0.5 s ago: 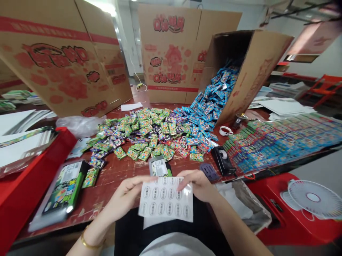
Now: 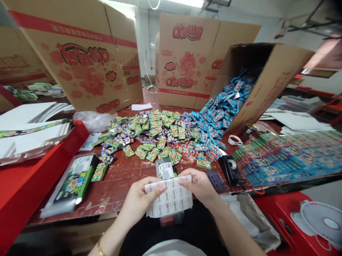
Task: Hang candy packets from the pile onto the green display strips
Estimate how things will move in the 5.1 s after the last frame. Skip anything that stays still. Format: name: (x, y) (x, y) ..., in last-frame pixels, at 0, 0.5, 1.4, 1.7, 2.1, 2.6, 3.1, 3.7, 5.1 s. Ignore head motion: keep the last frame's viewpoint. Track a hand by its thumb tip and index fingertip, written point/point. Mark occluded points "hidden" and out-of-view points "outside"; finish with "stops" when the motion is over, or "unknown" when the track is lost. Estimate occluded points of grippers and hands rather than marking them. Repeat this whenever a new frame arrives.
white sheet of oval stickers: (169, 198) (168, 198) (174, 190) (176, 192) (183, 194) (210, 199) (214, 197) (200, 182) (192, 182)
round purple plastic stand: (216, 181) (216, 181) (216, 181) (216, 181) (216, 181) (216, 181) (216, 181) (213, 175) (200, 186)
green and black printed candy sleeve: (167, 173) (167, 173) (167, 173) (167, 173) (167, 173) (167, 173) (167, 173) (167, 173) (170, 182)
left hand: (165, 188)/(163, 184) (163, 184)/(161, 190) (161, 176)/(161, 177) (161, 175)/(159, 187) (169, 176)/(166, 186) (196, 179)/(193, 184) (207, 182)/(200, 186) (193, 172)/(191, 174) (169, 201)/(171, 185)
right hand: (180, 180)/(180, 177) (182, 177)/(183, 185) (186, 175)/(186, 181) (190, 174)/(190, 181) (198, 175)/(201, 184) (222, 181)/(223, 192) (224, 184)/(223, 192) (215, 179)/(217, 171) (164, 173)/(161, 168)

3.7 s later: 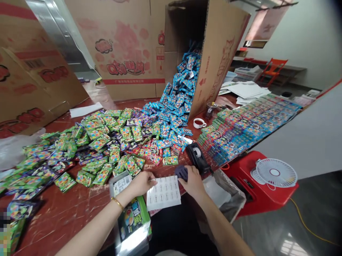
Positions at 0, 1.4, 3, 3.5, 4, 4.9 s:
white sheet of oval stickers: (164, 193) (154, 200) stops
round purple plastic stand: (182, 173) (165, 197) stops
green and black printed candy sleeve: (130, 207) (129, 209) outside outside outside outside
left hand: (156, 182)/(155, 184) (130, 232)/(130, 211) outside outside outside/(24, 251) outside/(38, 246)
right hand: (183, 177)/(184, 167) (119, 199)/(113, 194) unknown

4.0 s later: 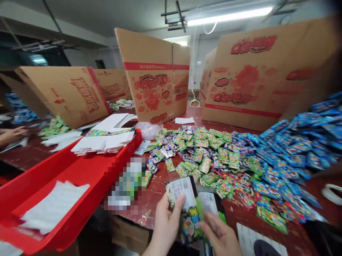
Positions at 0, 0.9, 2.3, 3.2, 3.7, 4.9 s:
green and black printed candy sleeve: (186, 208) (184, 212) (201, 234) (208, 223) (201, 216) (204, 223)
small green candy packet: hidden (207, 163) (230, 208) hidden hidden hidden
small red candy packet: hidden hidden hidden hidden (246, 176) (217, 193)
left hand: (186, 196)/(185, 195) (180, 201)/(179, 196) (203, 209)/(204, 206) (206, 206)/(204, 203) (201, 199)/(201, 201) (205, 200)/(206, 199)

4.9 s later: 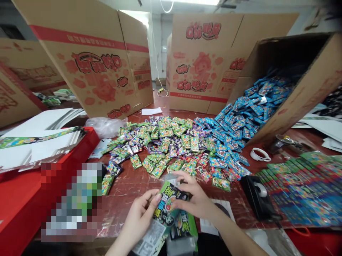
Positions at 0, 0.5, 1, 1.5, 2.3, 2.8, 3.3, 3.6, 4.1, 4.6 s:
green and black printed candy sleeve: (159, 220) (131, 208) (144, 215) (147, 216) (140, 189) (149, 191) (158, 194) (151, 221) (152, 231) (161, 246)
small purple candy packet: hidden (152, 143) (159, 174) (161, 178) hidden hidden hidden hidden hidden hidden
small blue candy packet: hidden hidden hidden hidden hidden (215, 130) (198, 150) (183, 163) (168, 179) (162, 194)
left hand: (162, 196)/(166, 192) (124, 191)/(131, 191) (143, 193)/(149, 191) (147, 195)/(151, 192) (137, 182)/(142, 184) (149, 150)/(151, 149) (156, 183)/(155, 185) (155, 199)/(154, 199) (156, 204)/(158, 203) (151, 211)/(145, 194)
right hand: (172, 202)/(175, 195) (144, 151)/(144, 151) (165, 166)/(168, 160) (168, 183)/(161, 170) (190, 154)/(188, 157) (213, 125)/(215, 125) (196, 145)/(190, 148) (186, 156)/(176, 162) (167, 177)/(162, 165) (158, 201)/(158, 192)

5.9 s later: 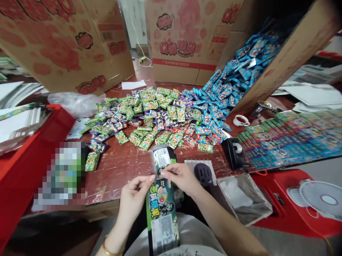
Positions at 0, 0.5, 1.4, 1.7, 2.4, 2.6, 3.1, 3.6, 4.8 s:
green and black printed candy sleeve: (163, 215) (171, 196) (197, 193) (196, 193) (197, 193) (197, 191) (196, 191) (179, 168) (156, 231)
left hand: (154, 179)/(154, 179) (174, 165)/(168, 162) (205, 166)/(200, 165) (203, 166)/(199, 165) (203, 165)/(198, 164) (203, 163)/(199, 161) (199, 153)/(201, 155) (161, 148)/(143, 132) (148, 190)/(145, 187)
right hand: (160, 174)/(161, 175) (185, 162)/(182, 162) (209, 159)/(205, 149) (208, 159)/(204, 151) (208, 157)/(206, 150) (214, 151)/(217, 145) (205, 156)/(207, 143) (192, 182)/(193, 154) (160, 187)/(167, 167)

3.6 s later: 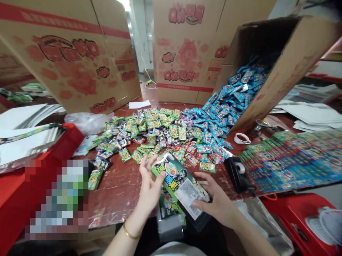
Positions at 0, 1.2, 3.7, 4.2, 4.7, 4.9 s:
green and black printed candy sleeve: (181, 191) outside (267, 149) hidden hidden hidden
green and black printed candy sleeve: (170, 201) (170, 201) (170, 201) (170, 201) (167, 195) (159, 188)
left hand: (163, 169)/(147, 153) (150, 214)/(147, 210) unknown
right hand: (194, 206)/(195, 175) (161, 210)/(169, 189) (258, 148)/(259, 144) (229, 147)/(226, 146) (150, 176)/(158, 171) (152, 178)/(156, 178)

